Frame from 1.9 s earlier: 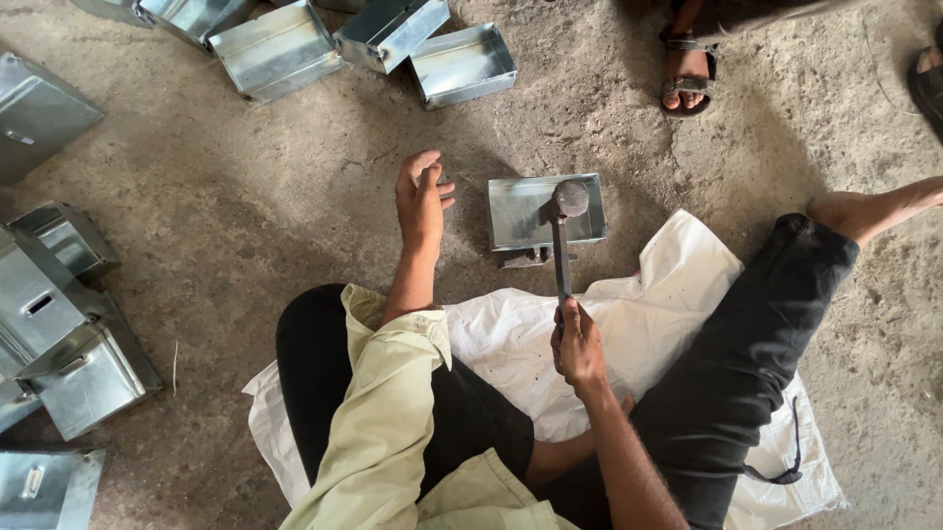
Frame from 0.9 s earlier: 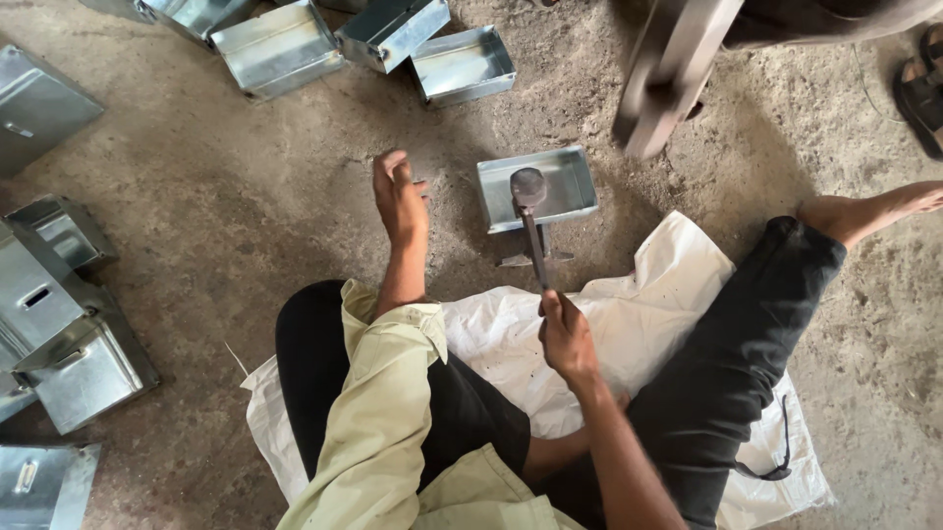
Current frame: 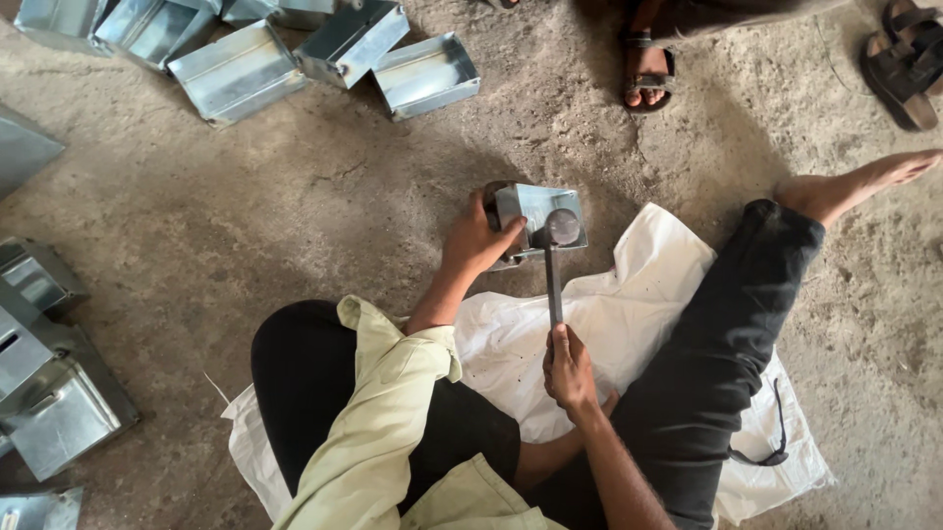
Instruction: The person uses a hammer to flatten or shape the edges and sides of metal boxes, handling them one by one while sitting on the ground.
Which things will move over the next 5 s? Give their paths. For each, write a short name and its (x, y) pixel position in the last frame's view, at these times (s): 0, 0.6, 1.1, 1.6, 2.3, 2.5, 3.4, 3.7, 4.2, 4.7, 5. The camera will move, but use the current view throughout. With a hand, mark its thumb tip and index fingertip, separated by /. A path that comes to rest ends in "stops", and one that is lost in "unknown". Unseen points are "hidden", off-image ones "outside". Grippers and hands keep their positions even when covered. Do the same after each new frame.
dark iron chisel-head hammer: (553, 277) (560, 267) (536, 254) (539, 251) (535, 256) (534, 256) (529, 244) (530, 257) (637, 284) (622, 311) (608, 299)
open galvanized metal box: (539, 219) (516, 214) (511, 213) (519, 211) (516, 217) (516, 217) (507, 212) (509, 205) (511, 212) (498, 232) (507, 232)
left hand: (519, 220)/(489, 190) (481, 221)/(453, 186) (470, 214)/(452, 184) (472, 213)/(454, 184) (354, 188)/(363, 175) (346, 188)/(362, 177) (465, 208)/(444, 179) (463, 209)/(449, 176) (465, 234)/(441, 224) (468, 187)/(458, 157) (452, 196)/(449, 191)
right hand: (563, 323)/(551, 349) (569, 313)/(558, 343) (552, 297)/(544, 327) (553, 298)/(545, 335) (549, 299)/(544, 341) (549, 296)/(544, 339) (547, 290)/(541, 320) (534, 301)/(525, 329) (620, 334)/(618, 365) (610, 347)/(605, 347) (594, 315)/(594, 327)

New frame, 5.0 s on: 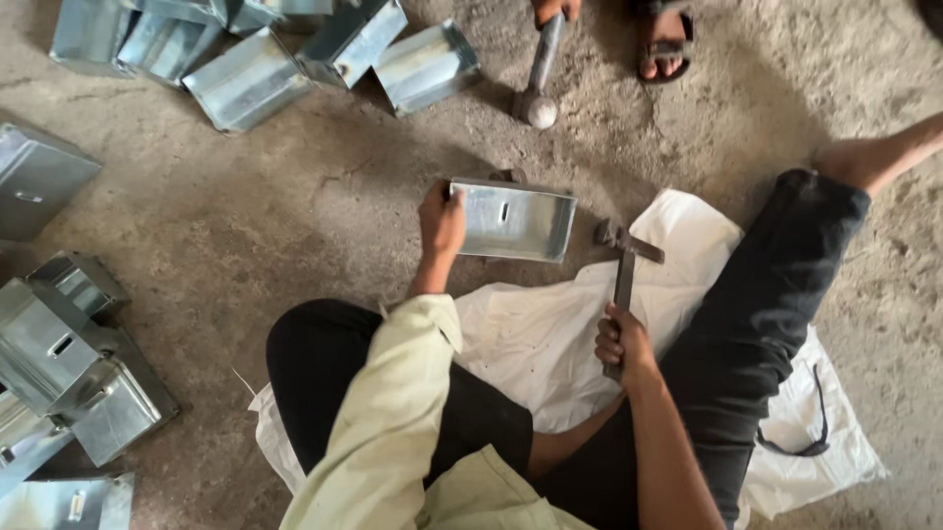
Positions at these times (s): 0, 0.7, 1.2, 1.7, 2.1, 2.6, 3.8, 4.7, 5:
dark iron chisel-head hammer: (623, 286) (639, 254) (662, 275) (564, 269) (555, 251) (644, 289) (602, 257) (638, 292) (623, 295)
open galvanized metal box: (511, 222) (518, 202) (521, 201) (518, 198) (510, 189) (482, 205) (506, 195) (450, 199) (443, 209)
left hand: (460, 190)/(457, 186) (487, 224)/(469, 201) (494, 227)/(476, 201) (496, 223)/(475, 194) (492, 224)/(467, 186) (439, 207)/(439, 179) (482, 221)/(465, 191) (400, 207)/(396, 186) (390, 217)/(376, 197)
right hand: (609, 302)/(610, 315) (611, 299)/(610, 305) (617, 315)/(609, 321) (554, 310)/(565, 309) (554, 296)/(565, 292) (626, 324)/(623, 343) (596, 314)/(593, 326) (637, 307)/(623, 326) (604, 314)/(608, 333)

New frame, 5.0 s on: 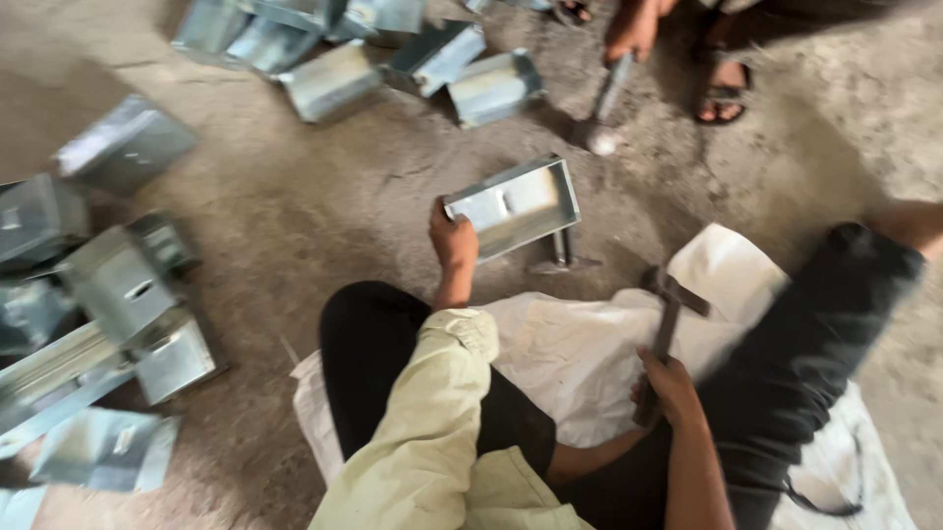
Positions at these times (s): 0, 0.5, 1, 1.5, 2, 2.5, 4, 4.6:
dark iron chisel-head hammer: (665, 333) (667, 343) (669, 342) (661, 327) (670, 332) (662, 332) (642, 319) (636, 336)
open galvanized metal box: (511, 208) (236, 165) (138, 198) stops
open galvanized metal box: (436, 57) (436, 57) (436, 57) (436, 57) (457, 127) (424, 190) (407, 201) (407, 201)
open galvanized metal box: (330, 81) (330, 81) (330, 81) (307, 69) (358, 97) (367, 148) (355, 168) (355, 168)
open galvanized metal box: (494, 88) (494, 88) (494, 88) (494, 88) (494, 88) (494, 88) (598, 188) (586, 187)
left hand: (454, 213)/(446, 193) (312, 207)/(312, 199) (406, 167)/(366, 117) (376, 71)/(351, 36) (452, 177)/(437, 164) (408, 179)/(381, 174) (554, 244)/(550, 233) (531, 223)/(531, 202)
right hand: (642, 348)/(642, 369) (636, 357)/(647, 375) (623, 349)/(641, 364) (618, 348)/(640, 360) (619, 353)/(641, 367) (616, 360)/(642, 380) (608, 353)/(618, 359) (618, 190)/(601, 201)

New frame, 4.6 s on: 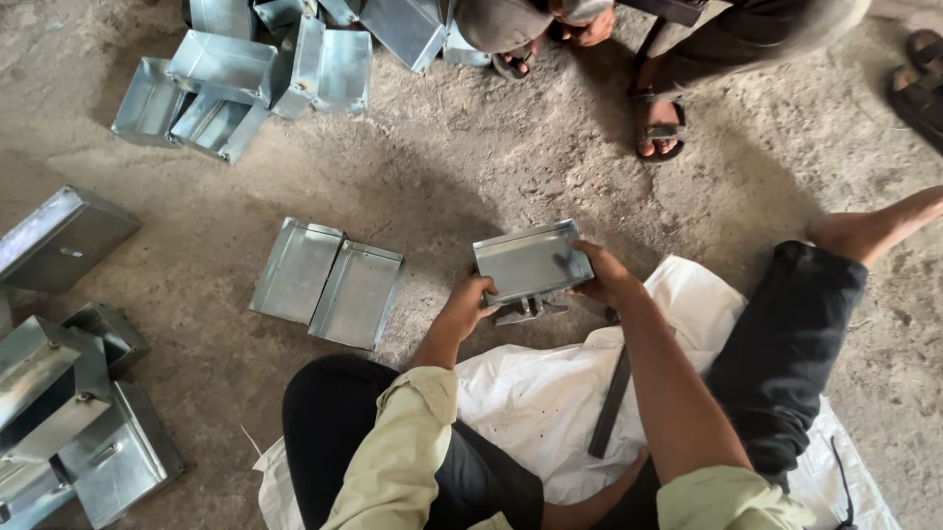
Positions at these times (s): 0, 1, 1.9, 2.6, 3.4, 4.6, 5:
dark iron chisel-head hammer: (616, 386) (616, 386) (616, 386) (637, 356) (593, 319) (545, 299) (547, 298)
left hand: (493, 287)/(490, 262) (489, 277)/(490, 264) (490, 276)/(493, 264) (493, 276)/(496, 268) (487, 253)/(466, 234) (494, 261)/(483, 245) (496, 260)/(483, 242)
right hand: (572, 240)/(558, 250) (572, 255)/(561, 256) (573, 252)/(562, 252) (612, 402)/(645, 392) (620, 372)/(597, 392) (575, 341)/(564, 367) (577, 340)/(564, 366)

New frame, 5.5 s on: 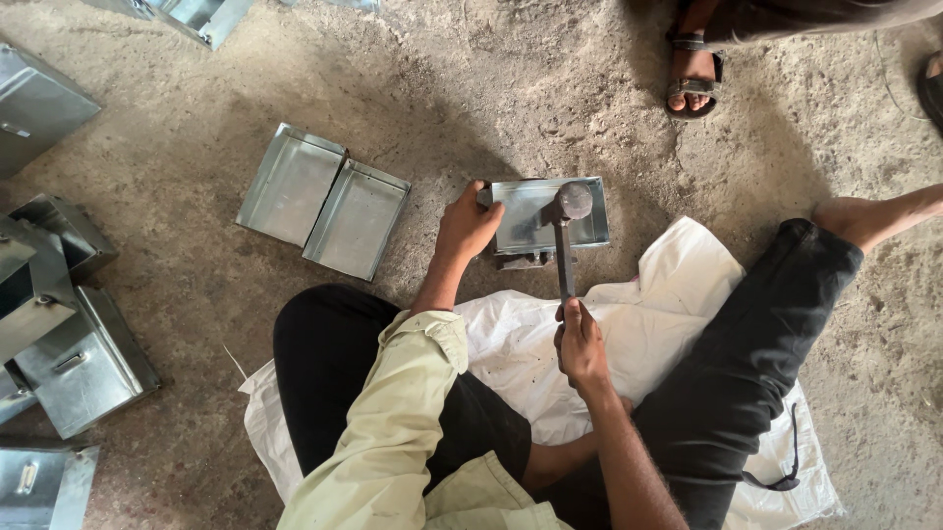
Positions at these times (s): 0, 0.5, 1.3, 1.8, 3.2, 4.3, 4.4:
left hand: (501, 206)/(486, 185) (438, 162)/(442, 150) (411, 157)/(426, 147) (380, 159)/(387, 143) (501, 211)/(483, 184) (505, 194)/(487, 174) (500, 203)/(485, 184)

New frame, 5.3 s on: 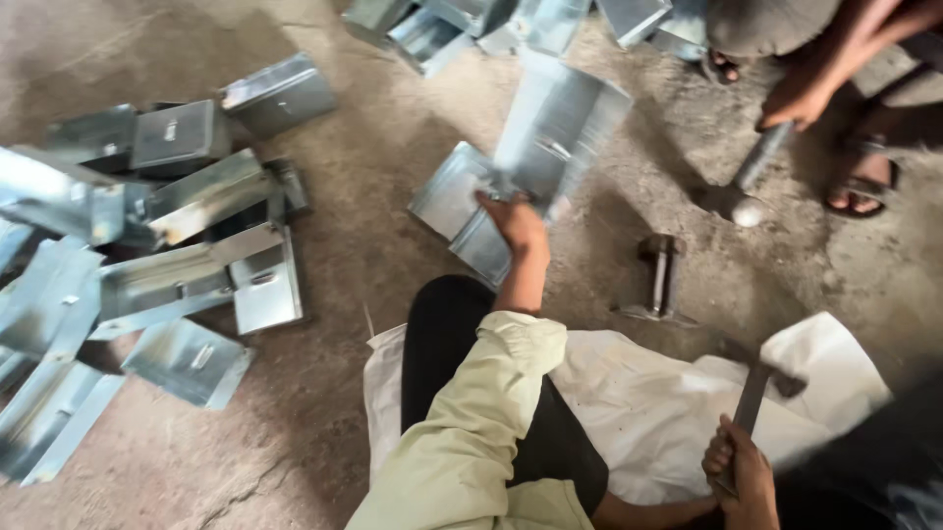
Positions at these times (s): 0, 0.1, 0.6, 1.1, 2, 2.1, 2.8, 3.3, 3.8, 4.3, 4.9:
dark iron chisel-head hammer: (748, 408) (728, 408) (665, 375) (687, 380) (662, 365) (662, 365) (662, 365) (662, 365) (662, 365) (664, 354) (705, 306)
open galvanized metal box: (485, 246) (485, 246) (427, 243) (594, 235) (603, 240) (603, 240) (604, 237) (600, 237) (603, 237) (607, 228) (608, 238)
open galvanized metal box: (560, 135) (353, 124) outside hidden hidden hidden hidden hidden hidden hidden hidden
left hand: (514, 178)/(480, 174) (400, 196)/(404, 176) (474, 241)/(451, 216) (573, 269)/(594, 255) (557, 232)/(548, 234) (555, 229)/(548, 235) (554, 221)/(548, 231) (552, 220)/(552, 232) (554, 218)/(545, 230) (544, 198)/(535, 196) (561, 219)/(545, 188)
right hand: (724, 415)/(726, 433) (694, 419)/(697, 437) (634, 392)/(644, 412) (651, 357)/(645, 360) (640, 255)/(628, 249) (640, 248)/(624, 247) (647, 251)/(625, 244) (645, 250)/(626, 244) (661, 235)/(645, 222) (626, 389)/(651, 389) (695, 374)/(660, 374)

